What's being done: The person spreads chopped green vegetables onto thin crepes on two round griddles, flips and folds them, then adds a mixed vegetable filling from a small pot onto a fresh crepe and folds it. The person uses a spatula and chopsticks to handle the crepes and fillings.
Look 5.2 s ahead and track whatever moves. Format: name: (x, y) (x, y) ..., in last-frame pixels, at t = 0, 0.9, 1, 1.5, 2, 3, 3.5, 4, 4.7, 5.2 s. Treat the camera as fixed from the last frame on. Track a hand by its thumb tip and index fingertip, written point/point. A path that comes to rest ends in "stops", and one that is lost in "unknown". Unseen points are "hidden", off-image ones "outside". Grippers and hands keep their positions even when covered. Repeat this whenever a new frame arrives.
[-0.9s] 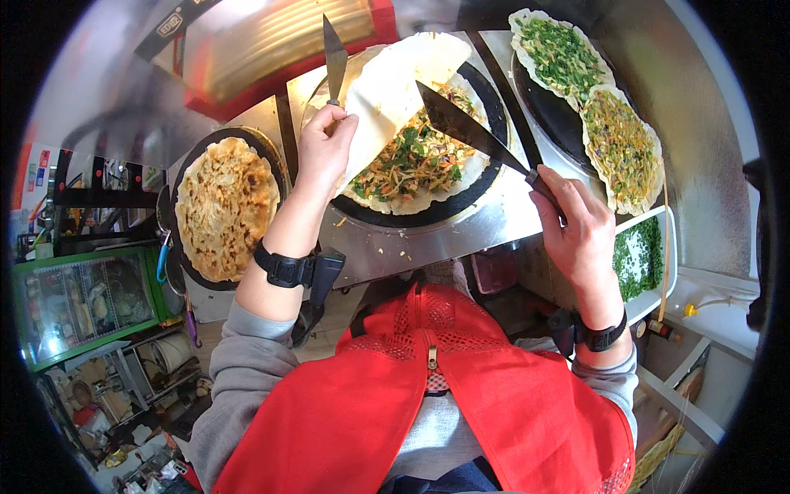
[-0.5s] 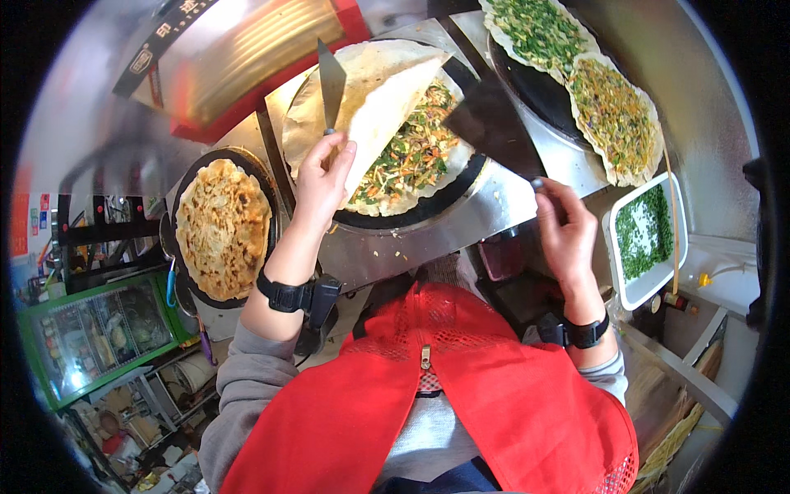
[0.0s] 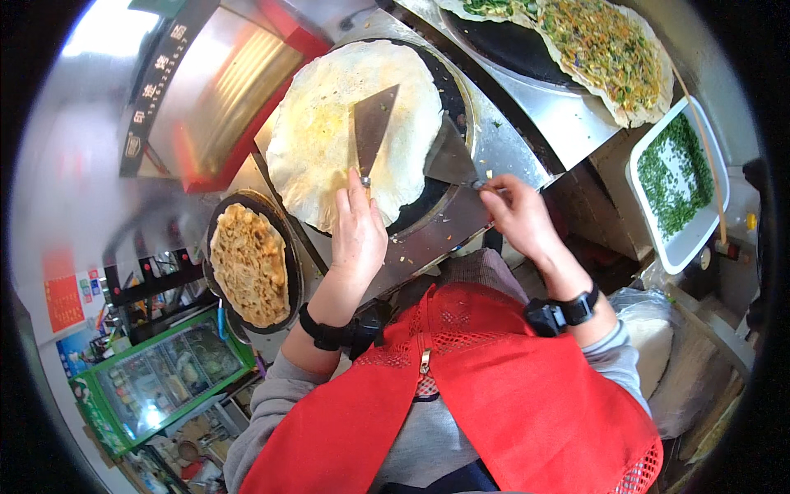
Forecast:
narrow spatula with wooden handle: (372, 133) (373, 146) (373, 147) (374, 154) (311, 222) (248, 304) (243, 295) (248, 291) (236, 294) (237, 302)
wide metal spatula: (452, 161) (321, 145) (316, 141) (476, 89) (414, 106) (326, 208) (315, 230) (324, 264) (246, 302) (249, 296)
pale crepe with vegetable filling: (352, 130) (283, 106) (282, 110) (351, 151) stops
golden-browned stuffed crepe: (249, 264) (249, 264) (249, 264) (249, 264) (249, 264) (249, 264) (249, 264) (249, 264) (223, 279) (226, 271)
left hand: (370, 204)/(347, 168) (308, 213)/(306, 202) (305, 215)/(299, 203) (376, 223)/(355, 191) (321, 244)/(310, 232) (276, 334)/(270, 322) (267, 334)/(259, 319) (267, 327)/(251, 314) (251, 327)/(243, 313) (250, 337)/(241, 321)
right hand: (493, 196)/(495, 195) (311, 233)/(316, 212) (302, 235)/(307, 214) (506, 147)/(515, 127) (475, 147)/(465, 118) (374, 240)/(372, 224) (343, 267)/(350, 255) (354, 288)/(358, 280) (266, 322)/(261, 309) (264, 307)/(260, 293)

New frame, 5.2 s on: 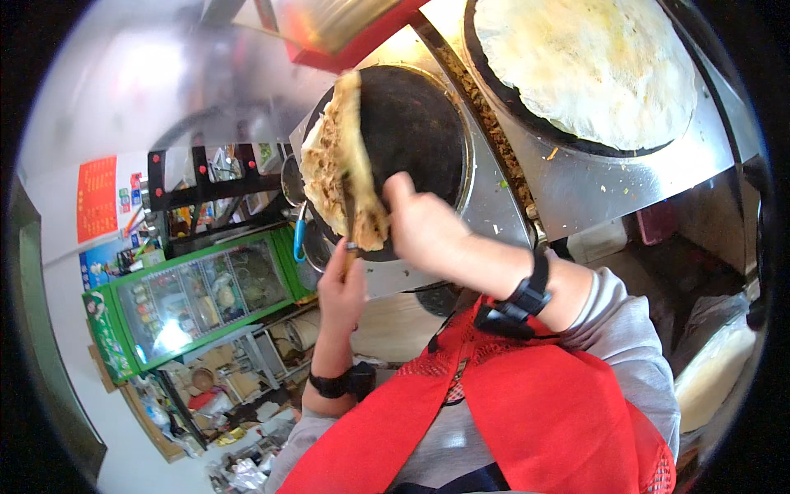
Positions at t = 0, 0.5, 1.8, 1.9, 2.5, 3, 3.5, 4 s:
narrow spatula with wooden handle: (348, 207) (336, 228) (313, 195) (281, 203) (366, 230) (341, 221) (348, 216) (344, 172)
wide metal spatula: (380, 198) (453, 101) (336, 186) (311, 186) (489, 183) (486, 126) (480, 148) (459, 168)
golden-browned stuffed crepe: (342, 161) (377, 156) (318, 144) (300, 148) (378, 163) stops
left hand: (357, 262)/(345, 237) (361, 279)/(353, 263) (324, 245)/(319, 221) (303, 252)/(299, 229) (376, 267)/(360, 245) (365, 275)/(351, 257) (370, 268)/(358, 251) (362, 228)/(342, 209)
right hand: (402, 219)/(401, 196) (522, 155)/(521, 132) (372, 241)/(366, 220) (356, 251)/(348, 231) (537, 228)/(537, 210) (539, 187)/(538, 164) (533, 192)/(529, 173) (490, 180)/(487, 171)

